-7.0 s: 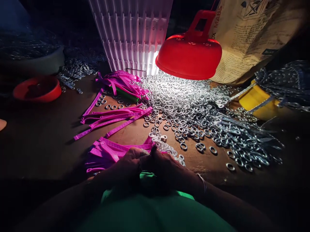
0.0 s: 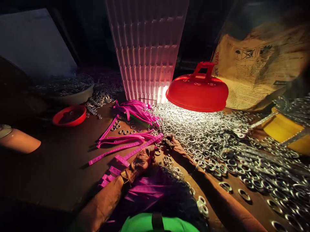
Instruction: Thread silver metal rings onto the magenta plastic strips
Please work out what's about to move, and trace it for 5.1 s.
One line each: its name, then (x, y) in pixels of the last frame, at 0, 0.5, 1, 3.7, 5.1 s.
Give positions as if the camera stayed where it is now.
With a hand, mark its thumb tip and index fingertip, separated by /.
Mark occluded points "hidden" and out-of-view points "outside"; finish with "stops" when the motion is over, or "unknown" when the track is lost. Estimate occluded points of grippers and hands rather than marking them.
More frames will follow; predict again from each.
left hand: (156, 151)/(156, 148) (160, 150)/(157, 153) (162, 155)/(159, 158) (139, 141)/(138, 138) unknown
right hand: (163, 140)/(164, 140) (163, 152)/(159, 148) (163, 150)/(160, 148) unknown

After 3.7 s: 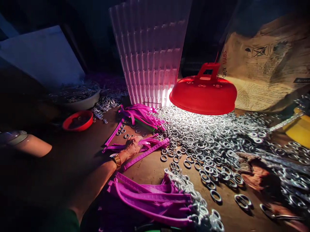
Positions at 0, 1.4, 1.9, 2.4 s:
silver metal ring: hidden (195, 125) (198, 121) (184, 155)

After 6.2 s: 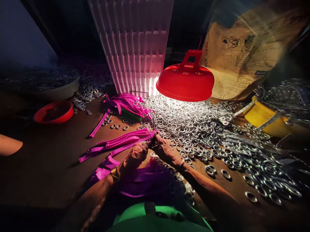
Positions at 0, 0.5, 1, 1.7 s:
magenta plastic strip: (132, 144) (131, 147) (152, 197) (147, 194)
left hand: (153, 143)/(149, 148) (156, 146)/(150, 151) (164, 189)/(156, 200) (159, 198)/(155, 207)
right hand: (151, 144)/(152, 143) (152, 142)/(152, 146) (159, 205)/(158, 192) (159, 205)/(155, 201)

